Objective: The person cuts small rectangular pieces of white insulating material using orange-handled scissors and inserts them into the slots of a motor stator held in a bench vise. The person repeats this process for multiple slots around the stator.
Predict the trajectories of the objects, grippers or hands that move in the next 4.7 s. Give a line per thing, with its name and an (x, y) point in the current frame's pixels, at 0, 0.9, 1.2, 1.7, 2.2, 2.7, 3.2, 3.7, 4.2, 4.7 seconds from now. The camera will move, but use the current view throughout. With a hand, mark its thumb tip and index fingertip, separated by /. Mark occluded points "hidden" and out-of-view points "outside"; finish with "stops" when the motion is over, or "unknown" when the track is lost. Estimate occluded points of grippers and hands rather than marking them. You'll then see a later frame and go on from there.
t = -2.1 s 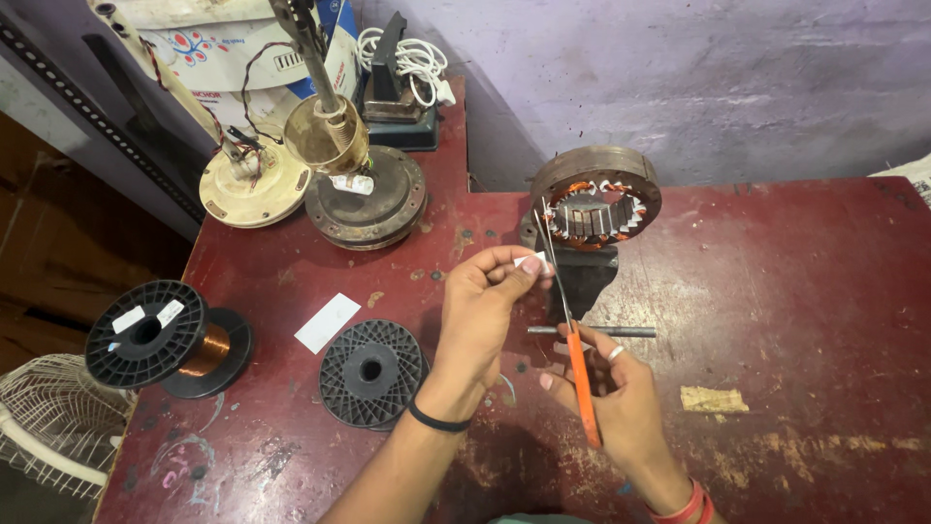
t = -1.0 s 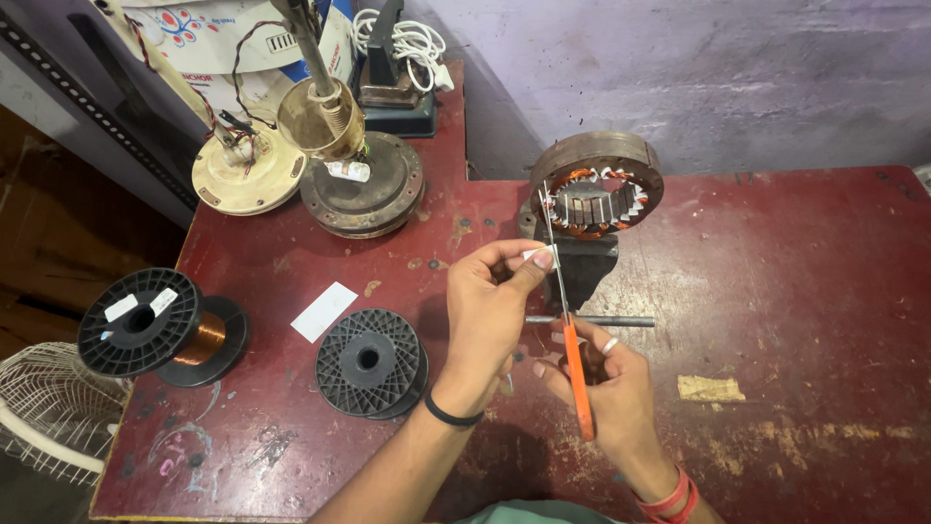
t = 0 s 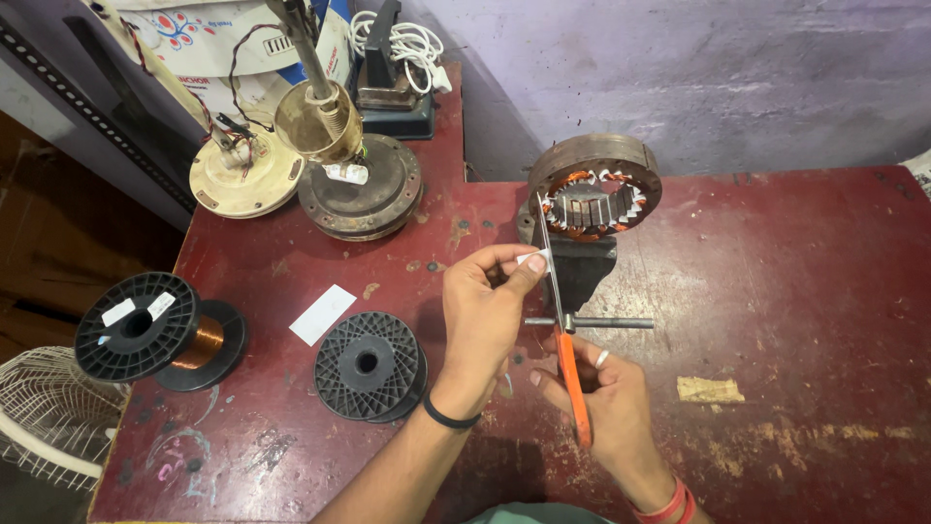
orange-handled scissors: (563, 329) (724, 312) (703, 325) (695, 329) stops
small white insulation piece: (532, 258) (513, 248) (523, 250) (582, 291) (595, 301) (591, 296) (591, 290) (588, 291) (582, 290) (575, 295)
left hand: (542, 259)/(540, 252) (507, 251)/(516, 243) (521, 255)/(526, 243) (569, 295)/(573, 264) (575, 301)/(584, 278) (578, 297)/(576, 288) (593, 296)/(591, 275) (579, 288)/(580, 279) (572, 284)/(572, 289) (564, 288)/(566, 299)
right hand: (535, 376)/(541, 344) (705, 358)/(752, 332) (699, 358)/(717, 356) (598, 329)/(614, 279) (591, 314)/(594, 286) (597, 308)/(587, 293) (600, 300)/(593, 286) (596, 300)/(589, 286) (601, 293)/(589, 290) (588, 293)/(581, 298)

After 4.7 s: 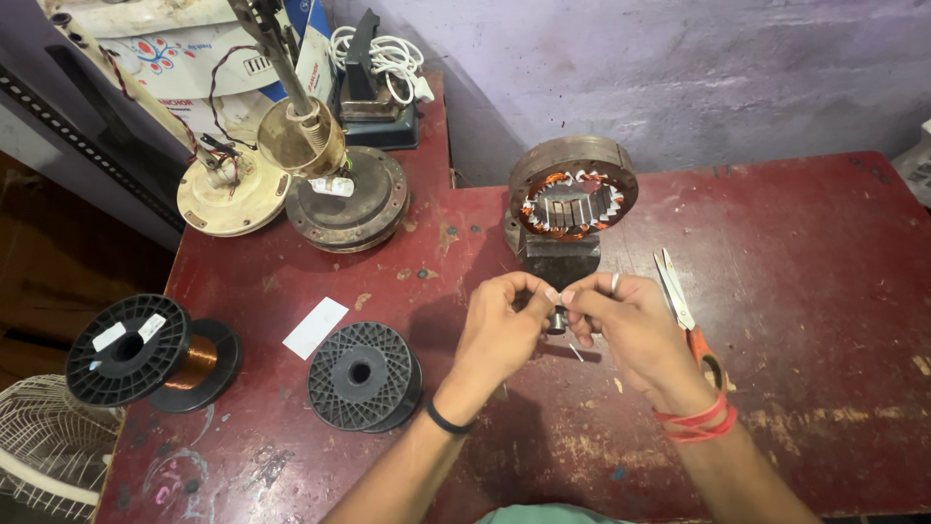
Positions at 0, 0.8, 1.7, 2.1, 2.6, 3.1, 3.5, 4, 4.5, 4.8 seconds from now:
small white insulation piece: (560, 298) (557, 295) (565, 226) (558, 216) (552, 214) (550, 215) (551, 220) (600, 249) (611, 278) (608, 287)
left hand: (548, 292)/(552, 303) (550, 293)/(552, 285) (531, 237)/(498, 162) (546, 229)/(522, 157) (536, 228)/(518, 166) (536, 227)/(520, 166) (534, 228)/(519, 165) (518, 202)/(513, 190) (612, 294)/(620, 263) (604, 298)/(614, 275)
right hand: (572, 296)/(567, 301) (562, 311)/(564, 294) (567, 236)/(576, 226) (561, 228)/(569, 218) (553, 222)/(558, 218) (547, 226)/(555, 219) (554, 233)/(558, 226) (609, 254)/(620, 247) (624, 295)/(644, 261) (626, 304)/(631, 275)

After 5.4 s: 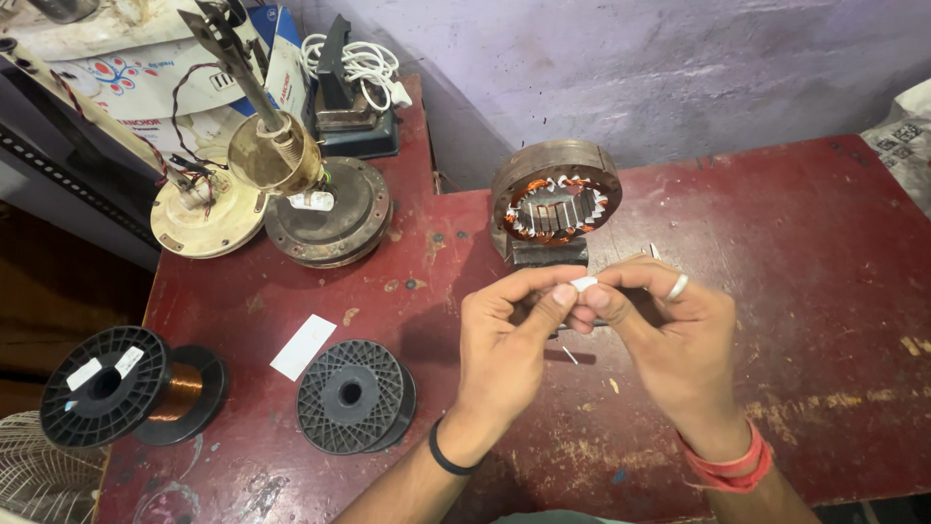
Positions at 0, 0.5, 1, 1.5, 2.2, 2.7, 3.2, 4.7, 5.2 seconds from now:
small white insulation piece: (583, 284) (590, 284) (595, 293) (592, 289) (596, 292) (584, 280) hidden (559, 288) (576, 323)
left hand: (569, 289)/(583, 271) (579, 291)/(578, 252) (585, 299)/(570, 257) (584, 296)/(572, 260) (586, 304)/(592, 299) (579, 295)/(580, 292) (573, 282)/(577, 263) (552, 289)/(557, 270) (567, 285)/(567, 283)
right hand: (595, 296)/(590, 285) (607, 297)/(602, 280) (609, 299)/(595, 288) (603, 294)/(594, 286) (613, 289)/(594, 283) (603, 295)/(592, 276) (585, 298)/(575, 281) (580, 297)/(572, 287) (578, 304)/(576, 287)

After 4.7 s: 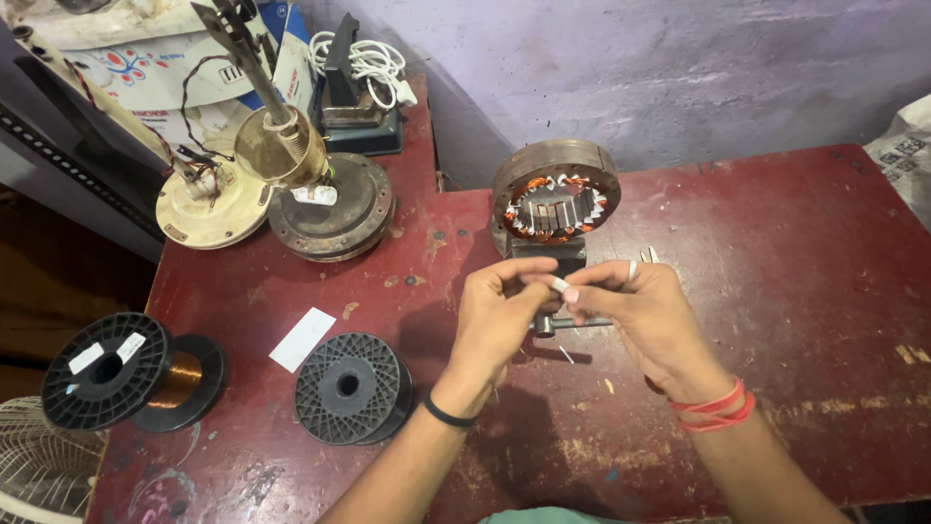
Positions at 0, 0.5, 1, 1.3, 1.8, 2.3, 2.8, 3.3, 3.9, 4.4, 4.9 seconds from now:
small white insulation piece: (559, 285) (575, 321) (589, 352) (579, 366) (571, 366) (580, 365) (580, 371) (573, 367) stops
left hand: (552, 286)/(557, 267) (566, 281)/(566, 280) (584, 360)/(582, 357) (578, 374)/(576, 351) (575, 382)/(566, 363) (572, 366)/(574, 357) (569, 369)/(577, 362) (560, 360)/(570, 356) (559, 355)/(566, 349) (559, 367)/(569, 363) (560, 361)/(564, 361)
right hand: (579, 295)/(571, 285) (577, 301)/(575, 285) (602, 361)/(592, 342) (592, 370)/(583, 361) (582, 369)/(575, 363) (582, 373)/(580, 358) (583, 379)/(581, 366) (577, 370)/(578, 362) stops

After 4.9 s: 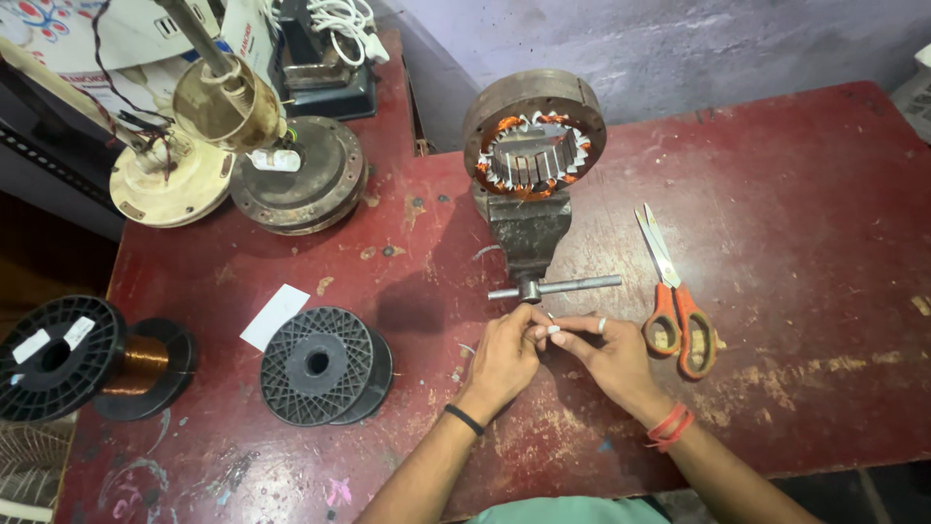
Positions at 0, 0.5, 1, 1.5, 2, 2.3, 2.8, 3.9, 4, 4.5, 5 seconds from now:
left hand: (537, 327)/(542, 327) (545, 333)/(544, 325) (529, 345)/(538, 330) (531, 342)/(533, 332) (548, 339)/(542, 325) (549, 332)/(551, 333) (558, 337)/(553, 328) (548, 333)/(545, 333) stops
right hand: (559, 338)/(556, 322) (564, 340)/(558, 329) (560, 341)/(554, 329) (557, 342)/(551, 340) (562, 338)/(558, 336) (566, 333)/(561, 325) (572, 326)/(565, 320) (570, 332)/(562, 339) stops

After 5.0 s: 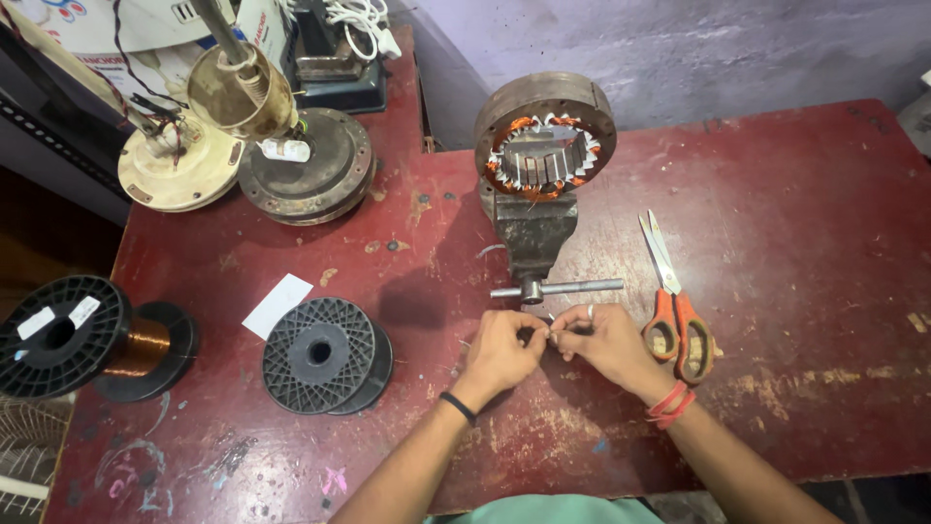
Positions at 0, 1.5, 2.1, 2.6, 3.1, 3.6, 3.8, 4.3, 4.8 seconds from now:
small white insulation piece: (550, 330) (522, 178) (559, 213) (574, 253) (585, 270) (578, 261) (565, 262) (551, 260) (546, 239)
left hand: (543, 328)/(543, 326) (452, 144)/(460, 130) (398, 110)/(397, 90) (567, 265)/(570, 230) (572, 280)/(573, 264) (567, 269)/(563, 261) (561, 271)/(556, 265) (540, 263)/(537, 262) (530, 254)/(531, 246)
right hand: (558, 337)/(554, 335) (524, 191)/(531, 178) (557, 228)/(567, 215) (580, 274)/(598, 249) (598, 287)/(618, 239) (589, 264)/(589, 242) (577, 274)/(571, 252) (555, 276)/(550, 244) (550, 265)/(545, 250)

